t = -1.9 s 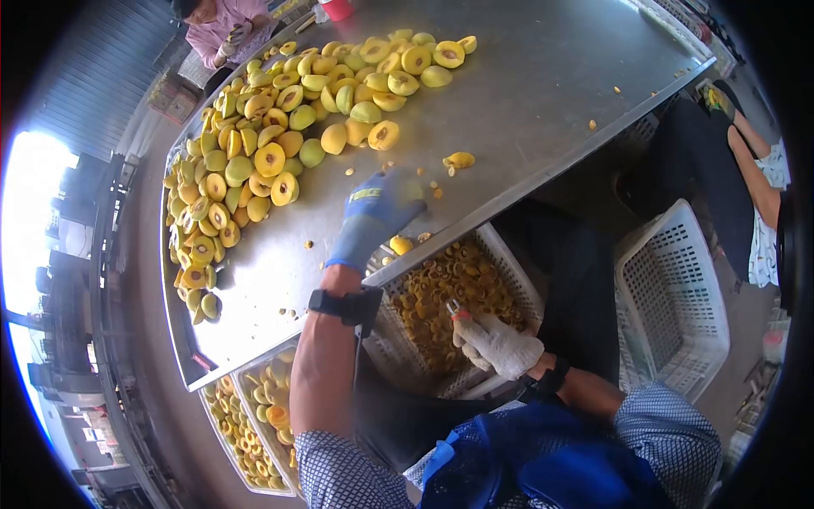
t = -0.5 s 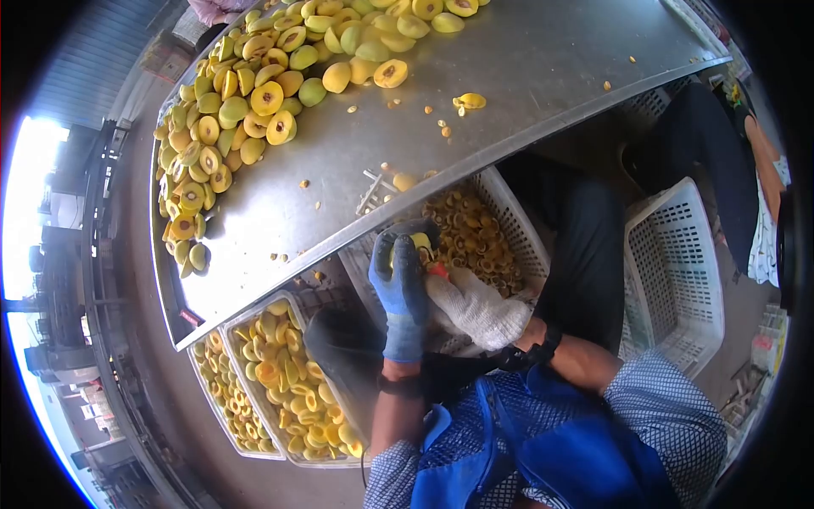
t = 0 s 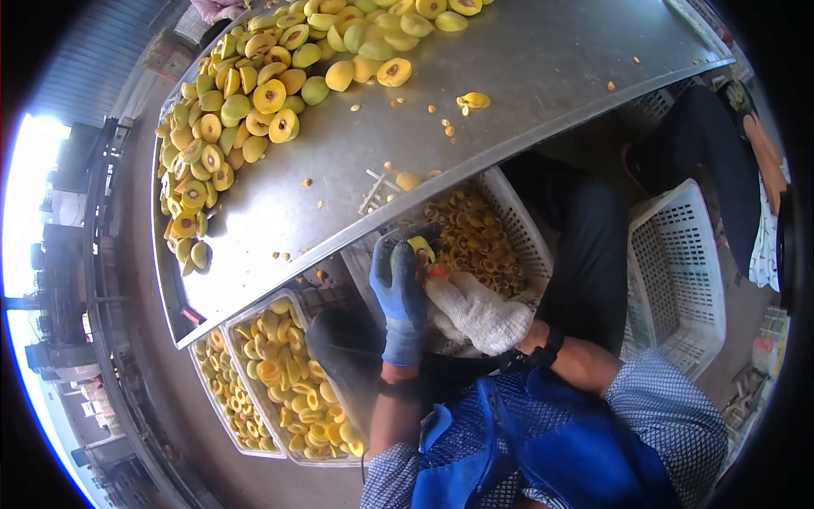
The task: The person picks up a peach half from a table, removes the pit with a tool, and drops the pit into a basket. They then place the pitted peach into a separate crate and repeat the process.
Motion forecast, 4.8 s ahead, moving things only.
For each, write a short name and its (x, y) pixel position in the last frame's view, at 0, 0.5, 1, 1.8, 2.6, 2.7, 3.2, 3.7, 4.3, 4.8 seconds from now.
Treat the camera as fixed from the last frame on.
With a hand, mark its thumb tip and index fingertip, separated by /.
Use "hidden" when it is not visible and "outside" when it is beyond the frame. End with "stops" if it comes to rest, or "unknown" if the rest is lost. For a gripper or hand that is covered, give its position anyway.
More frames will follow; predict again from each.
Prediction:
red-handled pitting tool: (436, 270) (436, 275) (426, 292) (431, 299) (428, 287) (437, 286) (418, 286) (413, 296) (344, 293) (369, 286)
yellow-green peach half: (418, 249) (420, 257) (423, 265) (439, 271) hidden hidden hidden hidden hidden hidden
yellow peach half: (201, 255) (201, 255) (201, 255) (201, 255) (201, 255) (193, 249) (225, 258) (251, 247) (326, 276) (357, 263)
left hand: (409, 245)/(416, 235) (425, 245)/(434, 243) (422, 258)/(440, 253) (420, 260)/(453, 264) (216, 277)/(202, 274) (196, 243)/(179, 243) (226, 266)/(214, 260) (261, 259)/(240, 247) (272, 302)/(299, 259) (321, 267)/(341, 248)
right hand: (431, 295)/(431, 291) (437, 287)/(431, 307) (436, 288)/(433, 320) (443, 299)/(436, 330) (426, 292)/(435, 310) (437, 295)/(449, 309) (417, 299)/(424, 310) (412, 309)/(426, 323) (341, 315)/(355, 292) (364, 313)/(376, 296)

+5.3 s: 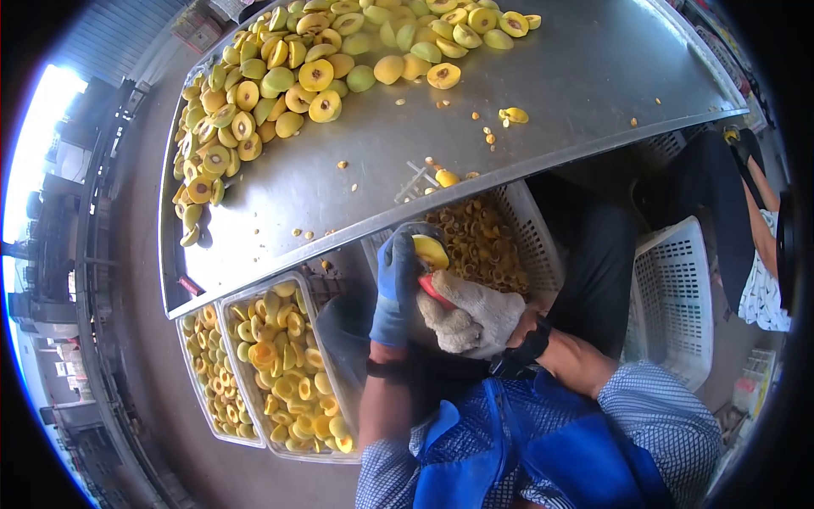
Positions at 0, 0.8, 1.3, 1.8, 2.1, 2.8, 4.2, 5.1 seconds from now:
red-handled pitting tool: (429, 284) (433, 287) (428, 269) (451, 248) (447, 266) (438, 271) (393, 272) (409, 262)
yellow peach half: hidden hidden (248, 195) (420, 233) (415, 249) (430, 249) hidden hidden
yellow peach half: hidden hidden hidden hidden hidden hidden (224, 216) (395, 241)
left hand: (403, 234)/(426, 233) (214, 219)/(203, 224) (244, 206)/(245, 188) (405, 251)/(414, 214) (366, 247)/(405, 219) (403, 238)/(428, 231) (229, 219)/(214, 206) (368, 227)/(387, 219)
right hand: (443, 274)/(436, 311) (430, 289)/(444, 305) (420, 289)/(425, 289) (437, 277)/(438, 288) (445, 287)/(452, 270) (442, 277)/(438, 309) (393, 283)/(400, 293) (402, 283)/(404, 277)

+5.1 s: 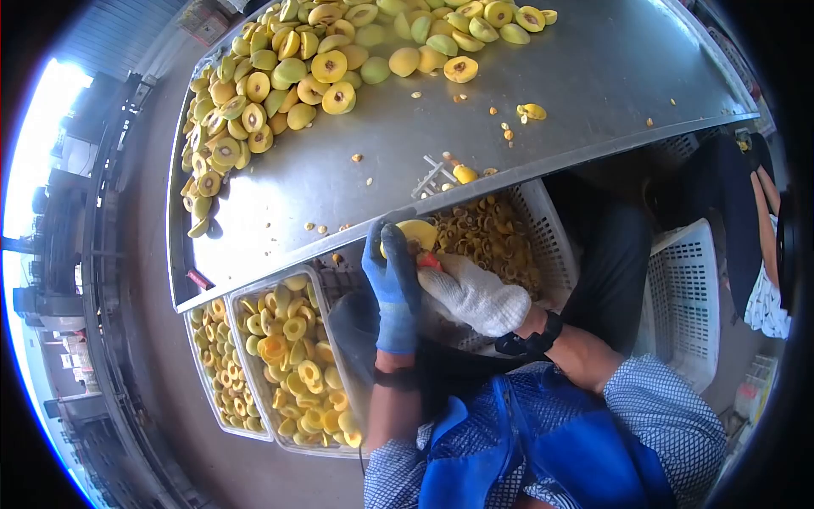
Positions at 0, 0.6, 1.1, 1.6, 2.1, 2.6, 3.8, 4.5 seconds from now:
red-handled pitting tool: (427, 260) (432, 278) (473, 294) (454, 270) (479, 249) (449, 228) (450, 258) (470, 284)
yellow peach half: (413, 238) (428, 256) (388, 267) hidden hidden hidden hidden hidden
large yellow peach half: (338, 98) (338, 98) (338, 98) (338, 98) (352, 104) (424, 212) (447, 236) (445, 241)
left hand: (386, 224)/(405, 215) (420, 237)/(432, 235) (339, 257)/(389, 236) (290, 178)/(277, 179) (363, 113)/(340, 96) (395, 208)/(409, 190) (451, 216)/(461, 215) (396, 212)/(448, 215)
right hand: (420, 282)/(421, 275) (439, 286)/(432, 320) (481, 286)/(478, 321) (455, 275)/(458, 292) (474, 260)/(479, 267) (448, 245)/(457, 242) (457, 272)/(446, 293) (485, 305)/(479, 286)

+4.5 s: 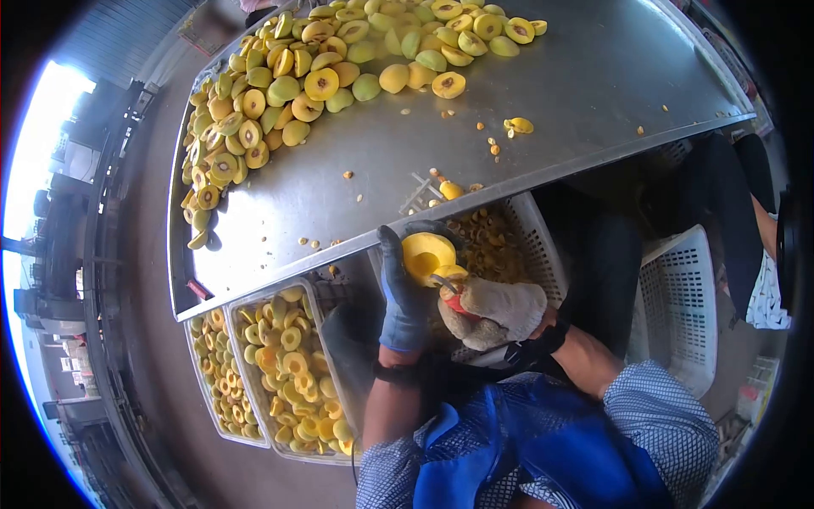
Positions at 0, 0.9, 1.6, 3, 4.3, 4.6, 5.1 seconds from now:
red-handled pitting tool: (454, 298) (476, 273) (442, 245) (446, 277) (486, 272) (496, 240) (462, 241)
orange-yellow peach half: (394, 78) (398, 74) (416, 231) (449, 251) hidden hidden hidden
orange-yellow peach half: (448, 85) (448, 85) (448, 85) (448, 85) (461, 100) (428, 142) (444, 218)
left hand: (380, 229)/(431, 232) (406, 84)/(400, 59) (370, 223)/(410, 195) (432, 223)/(454, 232) (462, 90)/(446, 76) (438, 142)/(418, 121) (427, 210)/(434, 201)
right hand: (469, 318)/(463, 299) (485, 295)/(474, 277) (440, 265)/(446, 253) (461, 280)/(453, 308) (485, 302)/(479, 288) (499, 259)/(496, 244) (457, 260)/(462, 244)

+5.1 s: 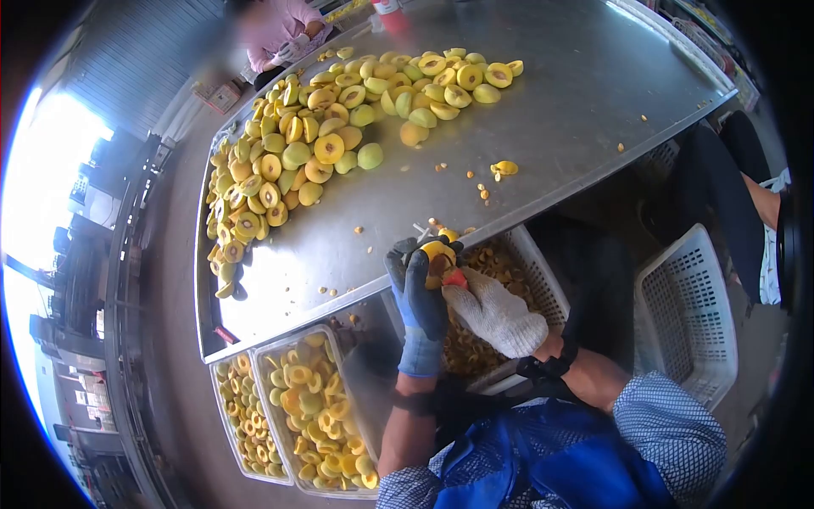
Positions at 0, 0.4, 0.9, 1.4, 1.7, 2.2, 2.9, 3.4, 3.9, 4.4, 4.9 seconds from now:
red-handled pitting tool: (453, 277) (457, 277) (457, 279) (462, 295) (455, 304) (471, 330) (472, 297) (460, 292) (452, 292) (451, 288) (452, 295)
orange-yellow peach half: (436, 260) (445, 255) (446, 255) (453, 270) (452, 274) (414, 307) hidden hidden hidden hidden hidden
green peach half: (370, 155) (370, 155) (370, 155) (370, 155) (370, 155) (370, 155) (373, 154) (395, 267) (435, 274) (436, 272) (443, 276)
left hand: (420, 254)/(427, 246) (429, 249)/(440, 240) (434, 247)/(443, 243) (449, 259)/(467, 263) (447, 259)/(462, 263) (402, 293)/(417, 291) (384, 155)/(367, 138) (362, 262)/(381, 236) (411, 264)/(429, 251) (412, 261)/(428, 254) (422, 260)/(440, 259)
right hand: (448, 294)/(455, 281) (450, 289)/(456, 281) (449, 290)/(454, 286) (466, 323)/(457, 325) (464, 308)/(452, 325) (477, 339)/(470, 335) (468, 304)/(471, 319) (459, 306)/(465, 297) (445, 301)/(453, 298) (445, 297)/(449, 302) (448, 311)/(442, 305)

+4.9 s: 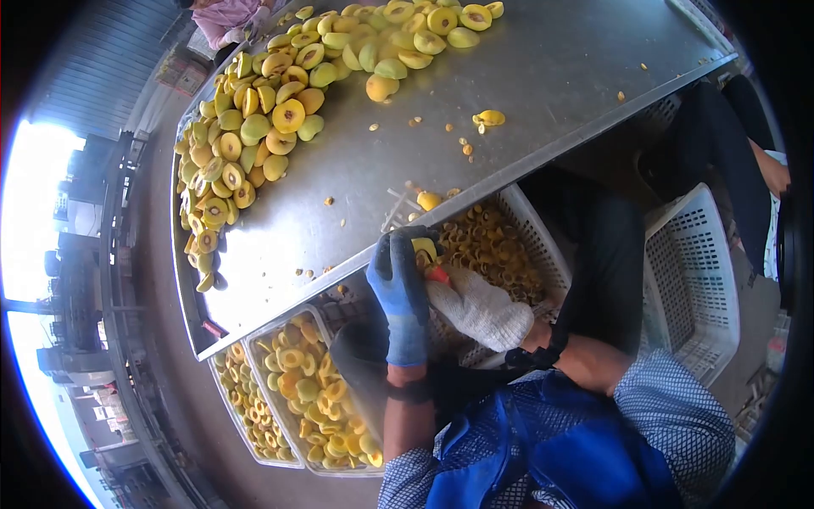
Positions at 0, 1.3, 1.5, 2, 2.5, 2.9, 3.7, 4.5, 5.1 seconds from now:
red-handled pitting tool: (436, 272) (436, 276) (436, 277) (434, 283) (444, 283) (438, 288) (437, 291) (440, 283) (436, 298)
green peach half: (424, 252) (420, 257) (421, 256) (421, 261) (405, 280) (416, 277) (410, 291) (418, 273) (413, 287)
left hand: (397, 237)/(419, 232) (401, 248)/(416, 235) (395, 252)/(415, 239) (393, 245)/(423, 242) (363, 270)/(393, 244) (380, 267)/(405, 251) (382, 277)/(414, 255) (406, 271)/(416, 257) (426, 273)/(429, 264)
right hand: (434, 292)/(427, 284) (433, 300)/(427, 286) (437, 303)/(424, 290) (425, 302)/(428, 291) (438, 298)/(444, 289) (430, 307)/(443, 291) (432, 310)/(451, 298) (430, 296)/(448, 293) (433, 314)/(441, 327)

